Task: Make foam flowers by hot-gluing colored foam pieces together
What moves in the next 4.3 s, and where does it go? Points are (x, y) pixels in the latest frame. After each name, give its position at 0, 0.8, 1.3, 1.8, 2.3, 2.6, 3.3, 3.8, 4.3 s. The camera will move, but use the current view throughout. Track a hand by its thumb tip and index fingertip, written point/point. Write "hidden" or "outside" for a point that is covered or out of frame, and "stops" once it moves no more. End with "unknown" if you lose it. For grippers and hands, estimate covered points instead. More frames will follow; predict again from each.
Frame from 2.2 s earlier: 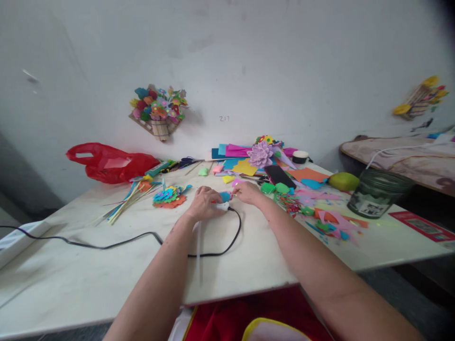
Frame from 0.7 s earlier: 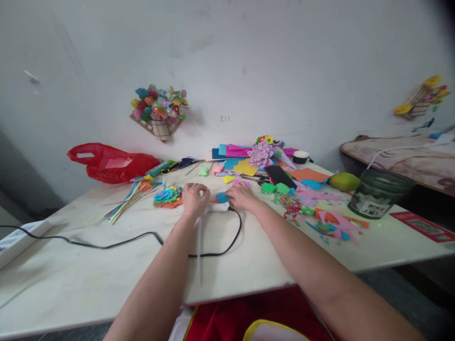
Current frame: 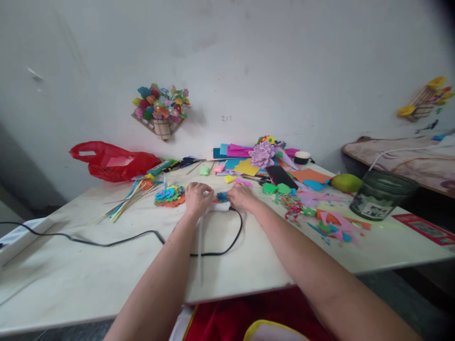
blue foam flower cutout: (222, 196) (223, 197) (224, 197) (225, 192) (227, 183) (226, 182) (220, 181) (222, 180) (224, 186)
left hand: (212, 191)/(212, 192) (220, 193)/(223, 195) (219, 194)/(223, 196) (220, 190)/(223, 190) (215, 181)/(215, 185) (217, 182)/(219, 191) (219, 182)/(218, 187) (219, 183)/(220, 186) (219, 187)/(221, 182)
right hand: (229, 196)/(229, 200) (229, 197)/(229, 200) (228, 197)/(227, 198) (228, 191)/(224, 187) (230, 181)/(231, 185) (230, 180)/(231, 183) (228, 180)/(225, 180) (222, 186)/(226, 191) (227, 183)/(227, 179)

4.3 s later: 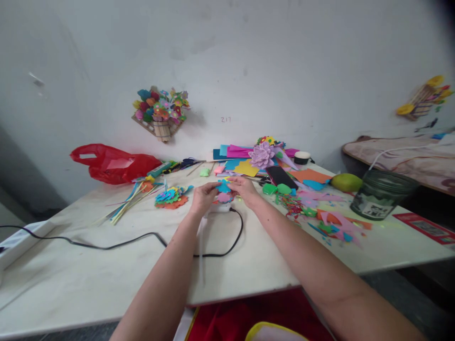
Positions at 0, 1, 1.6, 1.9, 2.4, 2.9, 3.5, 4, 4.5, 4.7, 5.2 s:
blue foam flower cutout: (224, 187) (196, 177) (198, 178) (205, 181) (207, 186) (209, 189) stops
white hot glue gun: (213, 208) (208, 206) (219, 191) (234, 175) (236, 178) (233, 181) stops
left hand: (219, 189)/(221, 183) (196, 178)/(193, 183) (198, 180)/(197, 183) (204, 183)/(203, 186) (207, 188)/(205, 190) (209, 191)/(207, 192) stops
right hand: (227, 184)/(227, 180) (219, 213)/(211, 201) (225, 197)/(227, 192) (237, 182)/(236, 176) (227, 186)/(231, 189) (227, 191)/(232, 192) stops

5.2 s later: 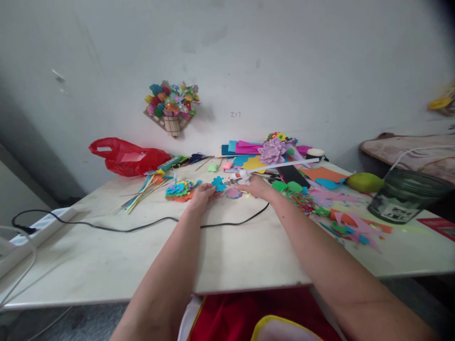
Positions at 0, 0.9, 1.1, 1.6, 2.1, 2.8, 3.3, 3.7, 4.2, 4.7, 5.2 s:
blue foam flower cutout: (219, 184) (219, 184) (219, 184) (219, 184) (219, 184) (219, 185) (218, 183) (213, 179) (201, 173) (208, 172) (214, 175)
white hot glue gun: (242, 177) (242, 177) (242, 177) (242, 177) (242, 177) (242, 177) (242, 176) (244, 173) (226, 188) (215, 196) (222, 197)
left hand: (218, 187)/(215, 188) (218, 187)/(214, 188) (218, 187)/(214, 188) (218, 188)/(214, 188) (218, 187)/(215, 188) (218, 188)/(214, 189) (217, 186)/(214, 188) (213, 183)/(209, 185) (201, 178)/(198, 179) (207, 178)/(205, 179) (213, 180)/(210, 182)
right hand: (235, 187)/(239, 186) (236, 187)/(239, 185) (236, 187)/(239, 186) (235, 187)/(239, 186) (235, 188)/(238, 186) (235, 187)/(236, 184) (236, 186)/(239, 185) (235, 181)/(238, 184) (231, 195)/(228, 186) (224, 199)/(221, 195) (245, 192)/(244, 191)

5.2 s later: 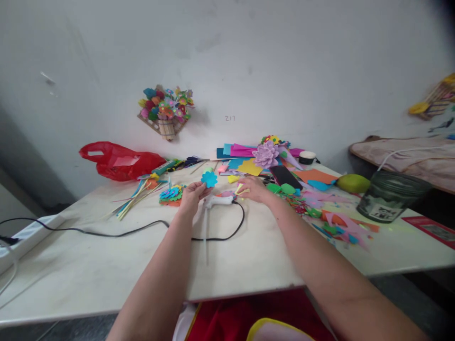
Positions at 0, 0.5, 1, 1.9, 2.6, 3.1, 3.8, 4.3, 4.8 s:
blue foam flower cutout: (209, 179) (211, 179) (212, 181) (216, 182) (217, 184) (218, 184) (220, 186) (224, 187) (225, 188)
left hand: (208, 184)/(205, 185) (209, 185)/(206, 186) (210, 186)/(207, 186) (214, 187)/(211, 188) (215, 188)/(211, 189) (215, 189)/(212, 189) (217, 189)/(215, 189) (221, 190)/(219, 190) (222, 190)/(221, 190)
right hand: (240, 195)/(239, 194) (240, 198)/(241, 198) (240, 184)/(238, 183) (232, 182)/(238, 189) (232, 185)/(233, 186) (232, 183)/(234, 186) (228, 182)/(228, 184) (226, 183)/(224, 182) (225, 185)/(223, 182)

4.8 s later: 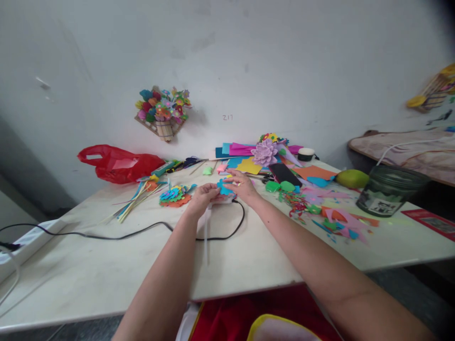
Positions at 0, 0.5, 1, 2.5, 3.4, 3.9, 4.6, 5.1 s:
right hand: (224, 185)/(223, 181) (228, 179)/(229, 186) (224, 185)/(228, 189) (221, 188)/(226, 193) (222, 185)/(227, 191) stops

